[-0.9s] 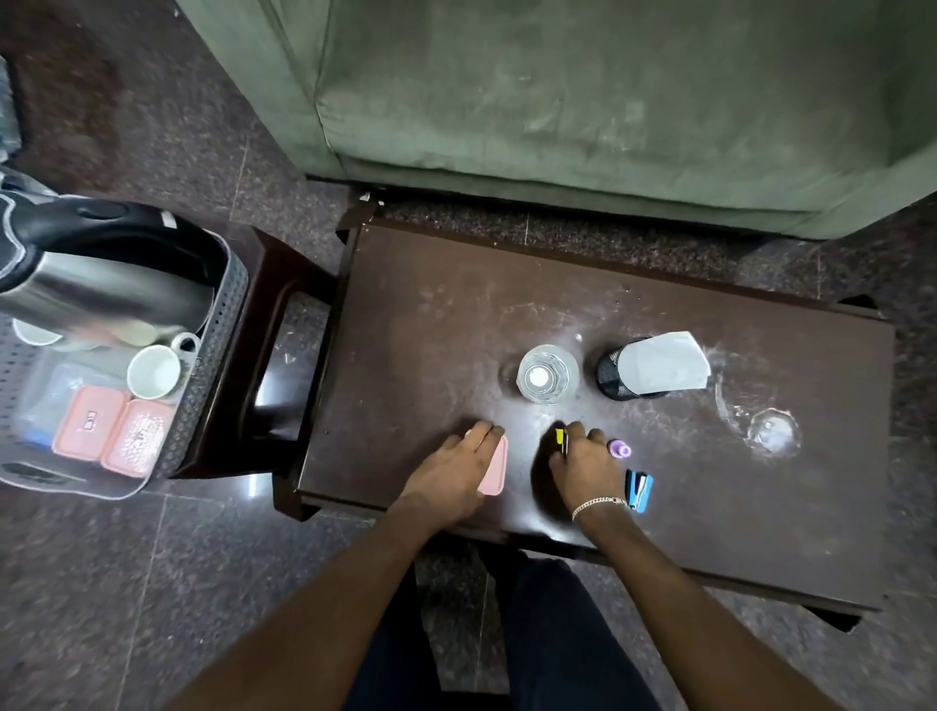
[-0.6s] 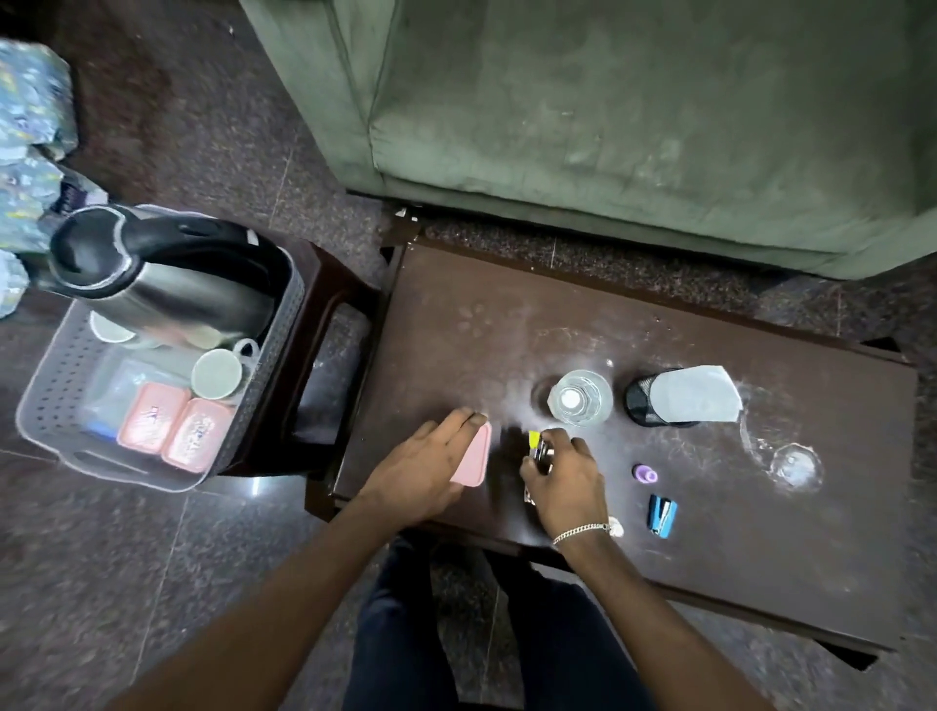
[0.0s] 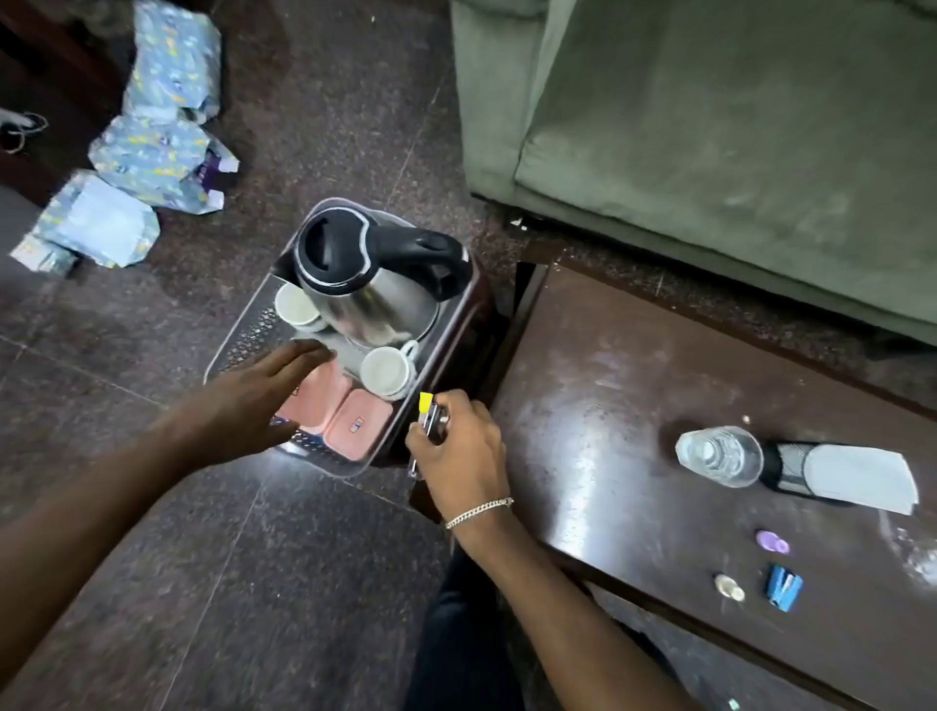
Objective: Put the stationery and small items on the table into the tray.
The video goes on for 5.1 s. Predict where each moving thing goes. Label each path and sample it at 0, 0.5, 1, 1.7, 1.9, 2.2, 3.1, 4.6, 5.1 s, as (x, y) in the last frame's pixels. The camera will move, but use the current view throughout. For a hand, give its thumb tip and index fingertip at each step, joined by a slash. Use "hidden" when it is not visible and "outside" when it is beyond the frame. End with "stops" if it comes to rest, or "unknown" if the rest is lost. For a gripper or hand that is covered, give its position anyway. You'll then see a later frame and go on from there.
pink plastic box: (297, 399) (282, 377) (286, 379) (283, 366) stops
silver stapler with yellow tip: (425, 430) (356, 411) (353, 411) (358, 433) stops
small blue stapler: (783, 588) (783, 588) (783, 588) (783, 588) (783, 588) (783, 588) (788, 583) (335, 386) (310, 382)
small cream bottle: (729, 588) (729, 588) (729, 588) (729, 588) (729, 588) (729, 588) (730, 588) (321, 415) (306, 413)
left hand: (293, 437)/(328, 352) (248, 409)/(300, 340) (254, 405)/(310, 350) (381, 427)/(406, 371) (510, 451)/(532, 384) (661, 510)/(679, 443) (742, 601)/(744, 585) (321, 419)/(315, 406) (303, 404)/(295, 402)
right hand: (415, 425)/(432, 405) (341, 411)/(362, 393) (349, 405)/(376, 390) (469, 420)/(495, 407) (548, 454)/(576, 428) (672, 521)/(698, 496) (780, 587)/(796, 574) (327, 391)/(334, 363) (310, 389)/(312, 353)

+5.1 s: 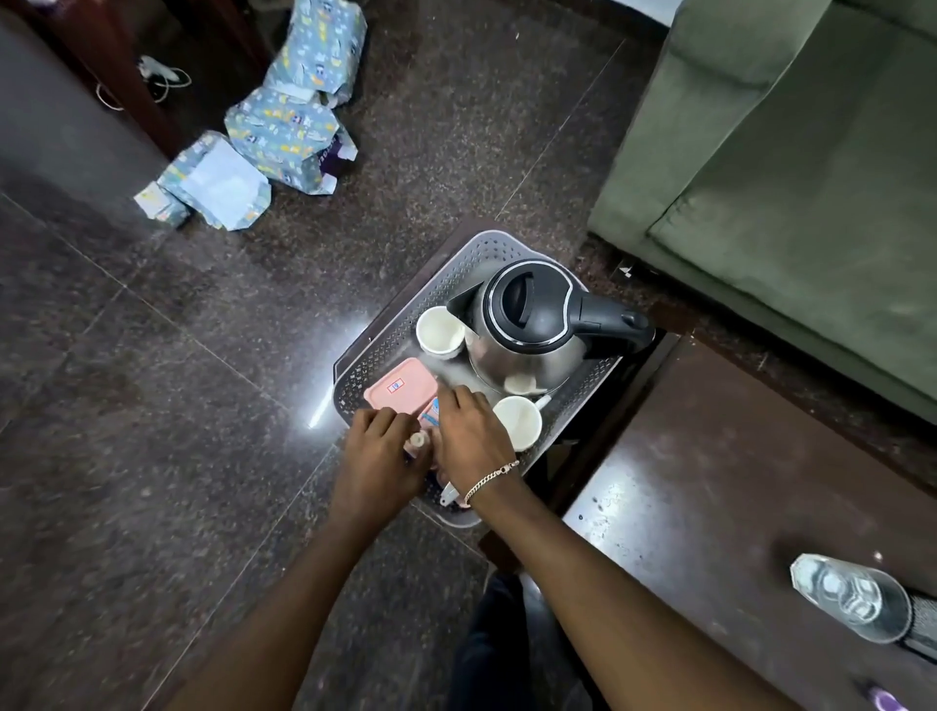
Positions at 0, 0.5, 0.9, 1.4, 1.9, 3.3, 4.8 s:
small blue stapler: (432, 415) (464, 428) (464, 428) (464, 428) (464, 428) (464, 428) hidden
small purple bottle: (887, 701) (887, 701) (887, 701) (887, 701) (894, 708) (618, 486) (402, 387)
left hand: (425, 440)/(416, 434) (500, 467)/(487, 420) (684, 551)/(686, 491) (838, 693)/(842, 632) outside/(905, 686) (607, 489)/(618, 475) (404, 396)/(397, 392)
right hand: (433, 424)/(440, 386) (532, 458)/(554, 427) (708, 557)/(749, 528) (846, 685)/(893, 676) outside/(915, 707) (632, 500)/(629, 472) (416, 391)/(406, 376)

